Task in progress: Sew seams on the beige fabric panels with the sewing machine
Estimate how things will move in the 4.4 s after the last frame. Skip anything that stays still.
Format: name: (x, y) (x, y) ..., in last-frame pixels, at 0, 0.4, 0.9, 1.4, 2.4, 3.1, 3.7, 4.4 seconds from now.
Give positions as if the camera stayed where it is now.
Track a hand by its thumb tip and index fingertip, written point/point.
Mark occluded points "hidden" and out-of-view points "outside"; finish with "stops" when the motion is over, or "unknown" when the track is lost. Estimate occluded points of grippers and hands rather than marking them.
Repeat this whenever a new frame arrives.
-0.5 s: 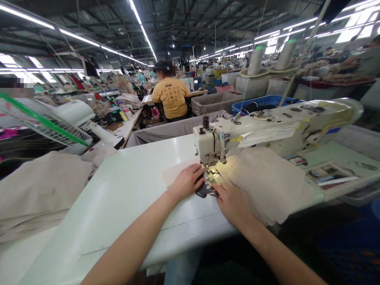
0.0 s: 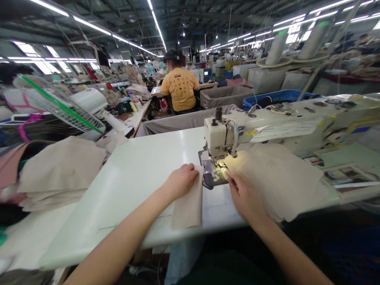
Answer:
beige fabric panel: (189, 199) (204, 189) (190, 185) (191, 177) (194, 173) (192, 160) (189, 158) (187, 166)
small metal thread snips: (230, 180) (232, 199) (227, 194) (225, 184) (226, 188) hidden hidden hidden
left hand: (195, 176)/(196, 177) (183, 177)/(180, 177) (219, 185)/(222, 177) (218, 177)/(220, 170) (219, 190)/(223, 184) (215, 172)/(215, 172) (213, 169)/(217, 166) (209, 168)/(210, 166)
right hand: (232, 182)/(225, 174) (236, 199)/(222, 195) (235, 195)/(219, 189) (230, 184)/(218, 180) (233, 189)/(220, 182) (225, 175)/(216, 172) (229, 182)/(217, 175) (228, 182)/(218, 176)

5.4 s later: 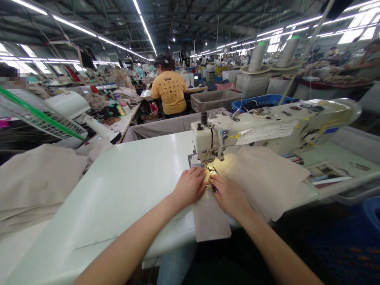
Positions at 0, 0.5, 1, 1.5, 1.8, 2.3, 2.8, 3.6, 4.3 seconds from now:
beige fabric panel: (210, 209) (210, 206) (206, 187) (204, 177) (204, 175) (202, 176) (183, 146) hidden hidden
beige fabric panel: (268, 177) (268, 177) (268, 177) (268, 177) (268, 177) (268, 177) (268, 177) (260, 180) (233, 220)
small metal thread snips: (213, 188) (214, 190) (216, 197) (221, 194) (220, 195) (219, 195) (235, 190) (265, 188) (277, 203)
left hand: (207, 183)/(208, 177) (206, 191)/(209, 186) (208, 199)/(210, 194) (205, 190)/(209, 184) (204, 190)/(209, 184) (201, 193)/(205, 183) (186, 185)/(191, 176) (225, 192)/(238, 184) (190, 192)/(198, 191)
right hand: (215, 189)/(206, 183) (217, 193)/(209, 187) (219, 198)/(209, 189) (220, 194)/(216, 193) (221, 196)/(216, 194) (221, 197)/(215, 194) (235, 191)/(231, 187) (253, 187)/(255, 193) (262, 193)/(252, 195)

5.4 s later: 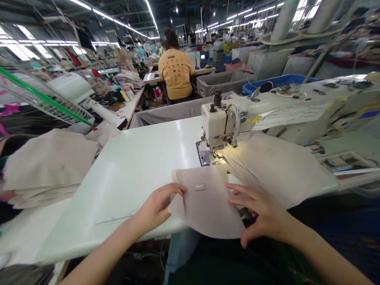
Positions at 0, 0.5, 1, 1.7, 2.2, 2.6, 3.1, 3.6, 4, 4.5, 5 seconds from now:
beige fabric panel: (207, 200) (200, 197) (198, 179) (197, 186) (197, 186) (197, 185) (197, 185) (198, 183) (197, 183) (197, 184) (201, 183)
small metal thread snips: (248, 214) (238, 209) (241, 185) (235, 191) (235, 191) (235, 189) (235, 189) (235, 187) (234, 186) (229, 190) (229, 191)
left hand: (179, 200)/(185, 199) (178, 206)/(188, 204) (175, 190)/(176, 197) (174, 192)/(168, 206) (175, 192)/(170, 204) (175, 191)/(170, 204) (175, 191)/(171, 203) (175, 191)/(171, 202) (176, 192)/(171, 202) (175, 191)/(172, 198) (182, 185)/(182, 184)
right hand: (238, 241)/(228, 202) (235, 209)/(233, 211) (225, 183)/(233, 187) (222, 189)/(221, 189) (223, 187)/(223, 190) (223, 186)/(222, 189) (223, 185)/(222, 189) (225, 183)/(223, 188) (224, 183)/(223, 188) (229, 185)/(223, 185) (222, 189)/(223, 185)

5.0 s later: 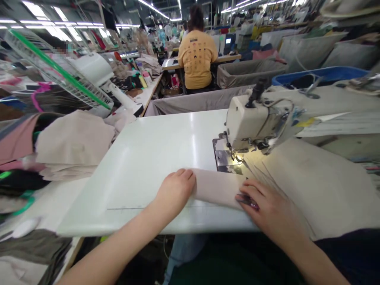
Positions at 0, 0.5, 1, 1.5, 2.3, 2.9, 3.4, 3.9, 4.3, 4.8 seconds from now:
beige fabric panel: (217, 188) (225, 164) (223, 158) (222, 156) (219, 146) (217, 142) (216, 142) (205, 170) (204, 171) (205, 158)
small metal thread snips: (248, 201) (238, 195) (237, 190) (236, 184) (235, 177) (236, 177) (236, 177) (242, 188) (240, 190) (236, 174)
left hand: (194, 183)/(194, 181) (226, 154)/(227, 149) (226, 151)/(227, 146) (225, 149)/(226, 145) (230, 174)/(234, 173) (227, 165)/(235, 161) (225, 163)/(233, 156) (237, 197)/(239, 188) (234, 194)/(242, 185) (231, 176)/(236, 172)
right hand: (240, 197)/(240, 192) (236, 191)/(233, 185) (236, 187)/(233, 181) (239, 184)/(234, 182) (240, 179)/(231, 169) (239, 179)/(231, 168) (239, 178)/(231, 168) (244, 189)/(235, 176) (245, 192)/(235, 180) (239, 176)/(233, 169)

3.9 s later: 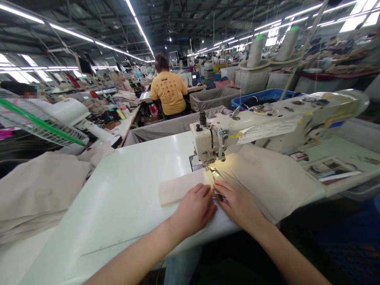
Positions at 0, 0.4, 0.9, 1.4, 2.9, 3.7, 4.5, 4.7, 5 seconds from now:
beige fabric panel: (185, 188) (184, 189) (183, 176) (181, 170) (194, 192) (196, 190) (180, 190) stops
small metal thread snips: (218, 196) (218, 198) (212, 184) (213, 188) (229, 193) (217, 185) (216, 202) (216, 197) (218, 194)
left hand: (215, 206)/(216, 196) (212, 203)/(217, 194) (208, 187)/(212, 183) (204, 178)/(210, 173) (176, 182)/(174, 181) (175, 185)/(173, 184) (207, 193)/(212, 185) (210, 188)/(212, 179) (210, 186)/(211, 177)
right hand: (220, 197)/(211, 187) (222, 199)/(213, 191) (215, 186)/(210, 181) (214, 188)/(210, 184) (224, 191)/(216, 187) (212, 192)/(211, 178) (220, 203)/(210, 199) (222, 198)/(210, 193) (221, 194)/(212, 191)

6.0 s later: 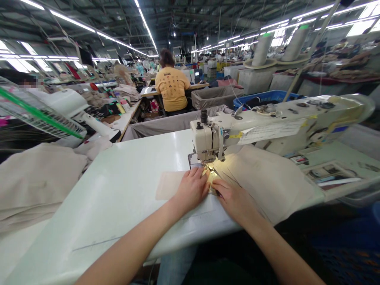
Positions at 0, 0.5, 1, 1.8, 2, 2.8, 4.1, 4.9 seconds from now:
beige fabric panel: (179, 184) (181, 181) (182, 175) (178, 165) (179, 165) (207, 206) (176, 165) (206, 217)
small metal thread snips: (216, 192) (216, 193) (212, 187) (211, 187) (212, 188) (214, 199) (211, 193) (214, 199)
left hand: (209, 184)/(209, 176) (208, 191)/(211, 185) (208, 189)/(207, 188) (204, 176)/(207, 172) (203, 176)/(207, 170) (207, 197)/(209, 195) (200, 173)/(200, 165) (208, 191)/(208, 181)
right hand: (220, 193)/(210, 188) (221, 194)/(210, 188) (216, 187)/(209, 184) (217, 188)/(207, 182) (218, 189)/(207, 182) (222, 201)/(209, 191) (217, 194)/(207, 188) (217, 200)/(208, 192)

